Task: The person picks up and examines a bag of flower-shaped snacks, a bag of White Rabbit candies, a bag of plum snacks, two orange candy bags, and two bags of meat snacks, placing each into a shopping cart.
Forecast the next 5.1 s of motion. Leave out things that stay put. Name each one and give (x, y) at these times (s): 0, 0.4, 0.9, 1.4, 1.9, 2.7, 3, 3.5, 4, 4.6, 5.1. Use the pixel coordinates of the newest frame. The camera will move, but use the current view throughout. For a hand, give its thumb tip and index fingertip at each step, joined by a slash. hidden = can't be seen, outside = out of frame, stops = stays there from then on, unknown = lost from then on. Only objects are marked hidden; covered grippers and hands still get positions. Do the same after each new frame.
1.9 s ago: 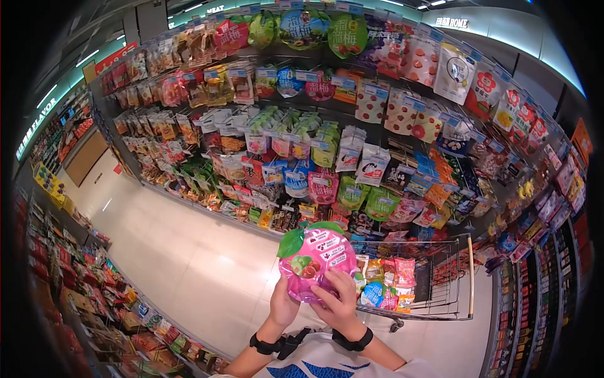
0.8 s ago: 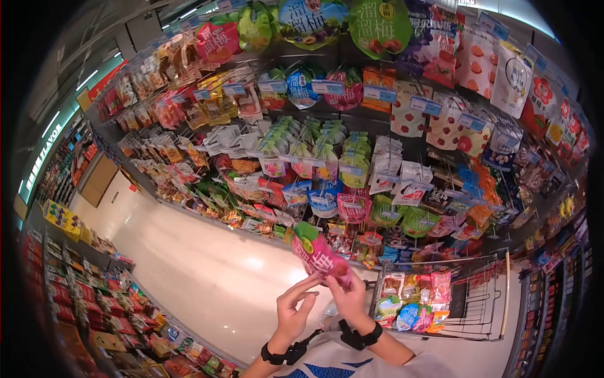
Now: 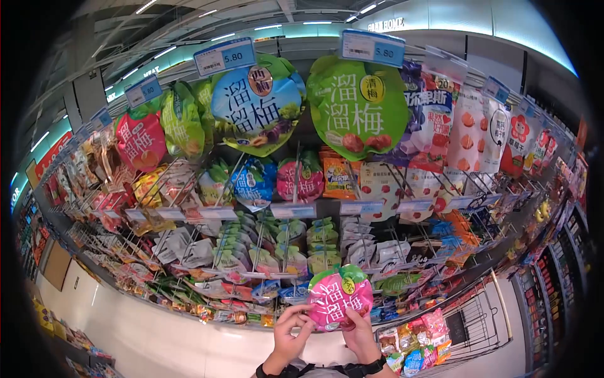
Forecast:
pink plum snack bag: (339, 298) (328, 257) (316, 239) (306, 239) (303, 204) (301, 187) stops
blue plum snack bag: (413, 362) (413, 362) (413, 362) (413, 362) (413, 362) (413, 362) (413, 362) (413, 362) (409, 361) (310, 352) (283, 365)
left hand: (309, 322)/(305, 328) (280, 260)/(285, 245) (280, 274)/(279, 258) (273, 275)/(274, 258) (273, 282)/(273, 264) (362, 339)/(366, 334) (382, 357)/(388, 351) unknown
right hand: (346, 310)/(352, 293) (325, 268)/(337, 253) (309, 251)/(319, 238) (300, 250)/(314, 237) (300, 210)/(306, 212) (392, 333)/(395, 332) (398, 372)/(403, 371) unknown

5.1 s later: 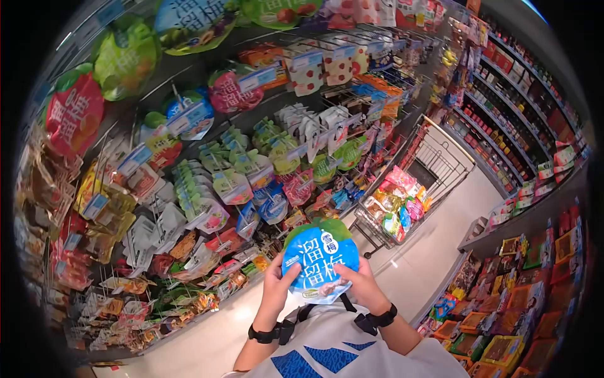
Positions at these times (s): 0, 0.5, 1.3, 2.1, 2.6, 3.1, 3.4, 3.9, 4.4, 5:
blue plum snack bag: (319, 261) (310, 247) (256, 250) (255, 170) (236, 165) (220, 163) (223, 163) (199, 131) (192, 120) (192, 120)
left hand: (300, 265)/(298, 254) (291, 275)/(285, 262) (229, 276)/(233, 260) (219, 180)/(218, 161) (185, 150)/(181, 136) (222, 146)/(200, 132) (225, 144)/(201, 126) (212, 129)/(197, 109) (237, 182)/(230, 160) (314, 275)/(317, 254)
right hand: (335, 268)/(333, 259) (315, 262)/(316, 250) (257, 309)/(242, 298) (259, 175)/(263, 163) (244, 162)/(241, 150) (229, 167)/(223, 159) (226, 170)/(221, 160) (224, 171)/(226, 154) (282, 207)/(285, 198) (350, 249)/(350, 242)

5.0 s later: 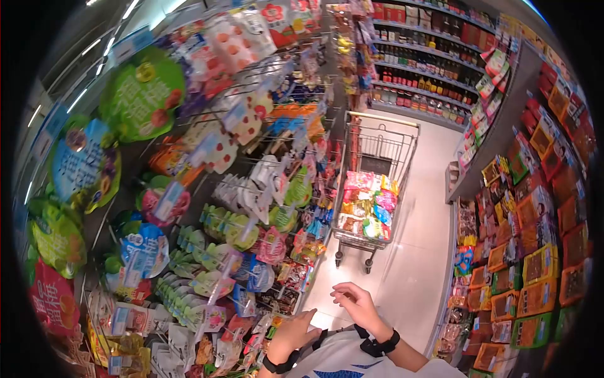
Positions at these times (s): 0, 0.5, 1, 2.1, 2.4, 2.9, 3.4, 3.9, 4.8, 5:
green and red bayberry snack bag: (373, 228) (373, 228) (373, 228) (372, 227) (377, 219) (433, 217) (443, 217) (444, 223) (408, 291) (370, 316)
green and red bayberry snack bag: hidden hidden hidden hidden hidden hidden (431, 253) (438, 268) (414, 348) (383, 364)
right hand: (339, 295)/(336, 289) (431, 237)/(428, 235) (400, 203)/(397, 200) (371, 219)/(365, 215) (378, 212)/(375, 211) (422, 195)/(419, 195) (444, 205)/(432, 207) (450, 215)/(433, 212) (414, 280)/(397, 277) (374, 301)/(356, 299)

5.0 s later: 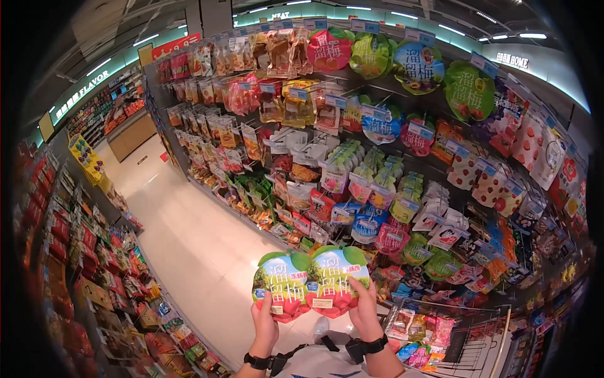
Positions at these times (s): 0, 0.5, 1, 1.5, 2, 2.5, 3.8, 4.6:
green and red bayberry snack bag: (337, 280) (329, 245) (310, 206) (307, 193) (315, 188) (331, 168) (342, 142) (349, 119)
green and red bayberry snack bag: (282, 284) (259, 252) (243, 199) (248, 168) (262, 162) (300, 154) (301, 121) (307, 130)
left hand: (265, 295)/(271, 291) (257, 249)/(266, 250) (261, 200)/(262, 213) (253, 167)/(254, 185) (270, 163)/(268, 178) (283, 144)/(295, 147) (309, 109)/(314, 114) (314, 115)/(317, 120)
right hand: (352, 282)/(356, 271) (337, 228)/(331, 229) (293, 198)/(290, 205) (282, 182)/(280, 188) (293, 173)/(289, 178) (339, 155)/(333, 155) (348, 135)/(352, 135) (351, 118)/(357, 117)

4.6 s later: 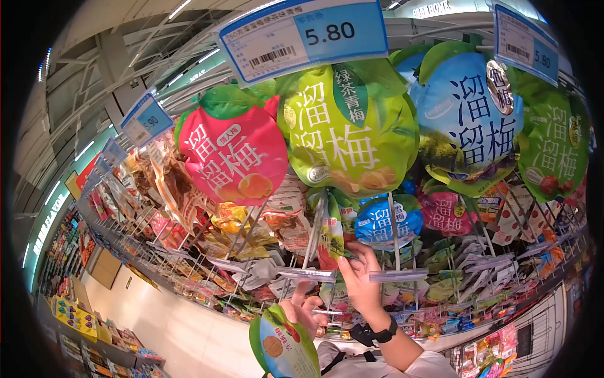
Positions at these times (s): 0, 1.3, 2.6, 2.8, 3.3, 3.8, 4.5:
green and red bayberry snack bag: (331, 234) (334, 222) (334, 222) (334, 222) hidden hidden hidden
green and red bayberry snack bag: (283, 345) (325, 281) (329, 282) (328, 282) (331, 221) (334, 235) (334, 235)
left hand: (279, 321)/(289, 322) (323, 299)/(310, 280) (316, 304)/(317, 281) (317, 299)/(320, 272) (338, 257)/(332, 225) outside/(390, 361) outside
right hand: (342, 260)/(350, 247) (333, 288)/(337, 281) (325, 292)/(328, 284) (331, 284)/(333, 277) (353, 335)/(365, 325) outside unknown

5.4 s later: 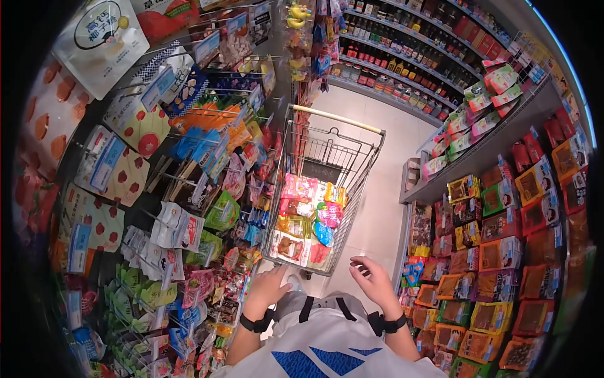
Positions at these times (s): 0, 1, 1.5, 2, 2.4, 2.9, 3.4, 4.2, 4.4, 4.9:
blue plum snack bag: (323, 232) (321, 237) (319, 232) (344, 319) (339, 363) outside outside outside outside outside
left hand: (292, 287)/(286, 268) (326, 268)/(315, 268) (339, 284)/(328, 285) (362, 322)/(334, 324) outside outside outside outside outside outside
right hand: (354, 270)/(355, 261) (321, 227)/(314, 224) (322, 228)/(316, 228) (360, 309)/(357, 309) (379, 362)/(363, 356) outside outside outside outside outside

